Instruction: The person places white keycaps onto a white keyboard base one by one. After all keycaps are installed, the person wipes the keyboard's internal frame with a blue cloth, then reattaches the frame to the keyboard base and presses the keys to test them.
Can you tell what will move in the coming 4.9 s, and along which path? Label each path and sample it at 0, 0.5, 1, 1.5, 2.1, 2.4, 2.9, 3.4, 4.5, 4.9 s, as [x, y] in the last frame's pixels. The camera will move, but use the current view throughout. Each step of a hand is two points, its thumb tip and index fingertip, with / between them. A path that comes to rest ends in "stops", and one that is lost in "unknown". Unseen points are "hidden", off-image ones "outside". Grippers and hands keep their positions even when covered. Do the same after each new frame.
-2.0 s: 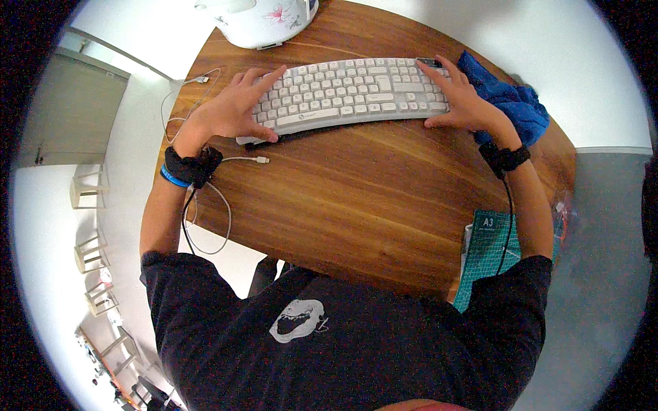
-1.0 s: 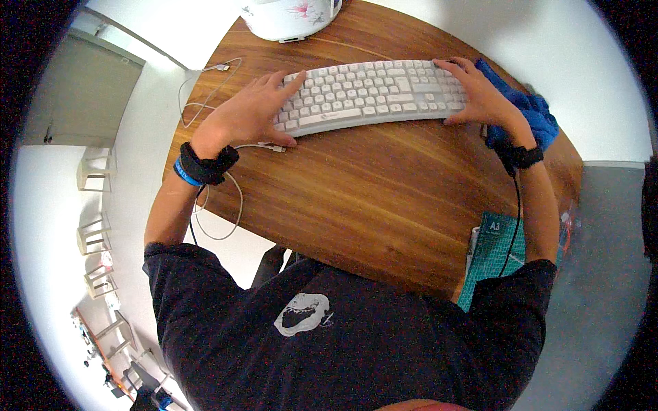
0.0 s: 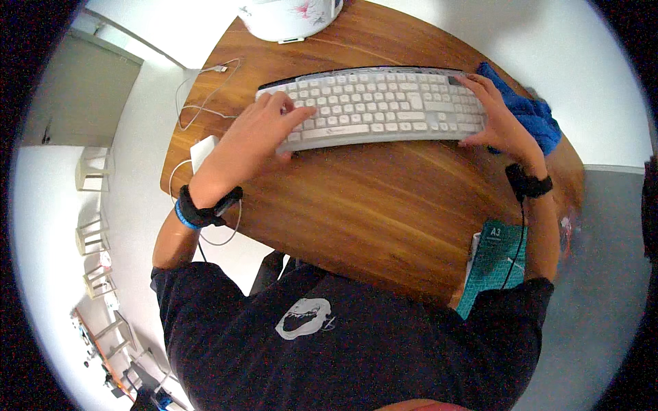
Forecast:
white keyboard: [375, 107] [379, 105] [373, 104] [351, 105] [372, 102] [370, 101] [364, 105] [363, 107] [366, 123] [360, 124]
left hand: [282, 154]/[313, 110] [286, 149]/[315, 110] [285, 145]/[311, 113] [273, 145]/[276, 80] [285, 132]/[288, 70] [286, 131]/[296, 91] [309, 100]/[300, 95] [312, 99]/[307, 84] [275, 144]/[313, 100] [277, 133]/[300, 102]
right hand: [468, 140]/[459, 78] [461, 138]/[458, 74] [462, 134]/[456, 77] [439, 121]/[421, 71] [284, 190]/[257, 171] [292, 189]/[265, 169] [278, 202]/[260, 172] [242, 128]/[228, 130] [324, 108]/[321, 92] [348, 166]/[288, 116]

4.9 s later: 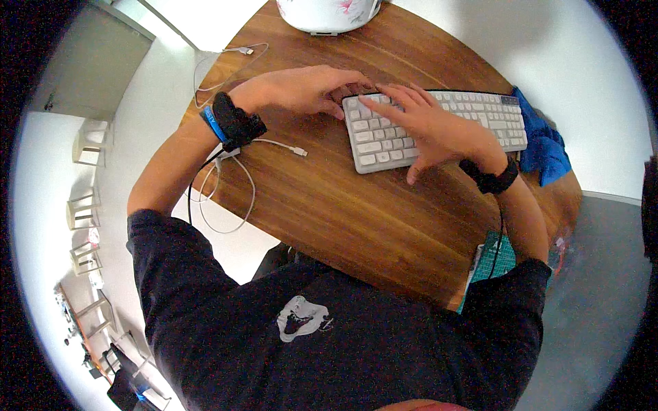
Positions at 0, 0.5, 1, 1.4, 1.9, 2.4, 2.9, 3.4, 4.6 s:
white keyboard: [439, 125] [439, 124] [439, 124] [442, 127] [446, 126] [451, 133] [464, 108] [425, 132] [390, 178]
gray keyboard cable: hidden hidden hidden hidden hidden hidden [398, 169] [501, 157] [459, 187]
left hand: [342, 116]/[375, 87] [343, 109]/[368, 93] [361, 121]/[367, 104] [388, 116]/[373, 111] [409, 105]/[383, 107] [404, 105]/[392, 120] [411, 72]/[403, 83] [379, 97]/[359, 101] [326, 121]/[310, 121]
right hand: [413, 166]/[366, 99] [414, 160]/[362, 108] [411, 163]/[366, 111] [421, 205]/[422, 189] [394, 214]/[383, 185] [366, 162]/[362, 138] [415, 175]/[409, 157] [550, 162]/[548, 159] [519, 151]/[517, 149]

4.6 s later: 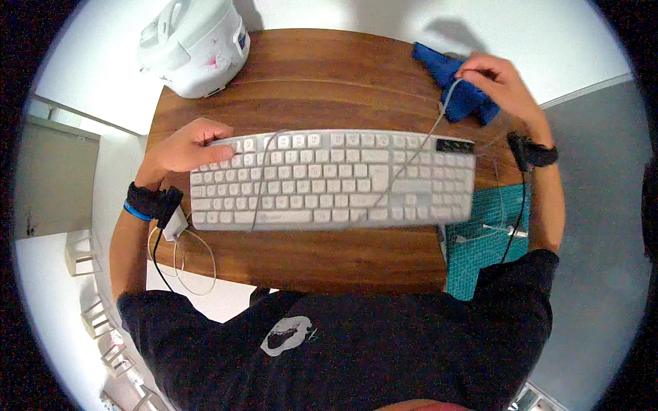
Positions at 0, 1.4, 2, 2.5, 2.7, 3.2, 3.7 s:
white keyboard: [331, 179] [342, 143] [322, 125] [350, 161] [348, 104] [336, 124] [345, 121]
gray keyboard cable: [416, 152] [416, 140] [389, 112] [424, 155] [415, 91] [399, 112] [393, 114]
left hand: [235, 152]/[223, 160] [244, 133]/[244, 142] [239, 124]/[240, 132] [239, 133]/[244, 140] [242, 114]/[251, 122] [254, 121]/[251, 131] [273, 117]/[278, 87]
right hand: [462, 78]/[460, 78] [440, 120]/[426, 118] [463, 116]/[456, 113] [444, 85]/[433, 80] [422, 114]/[418, 97] [427, 134]/[433, 127] [434, 117]/[445, 109]

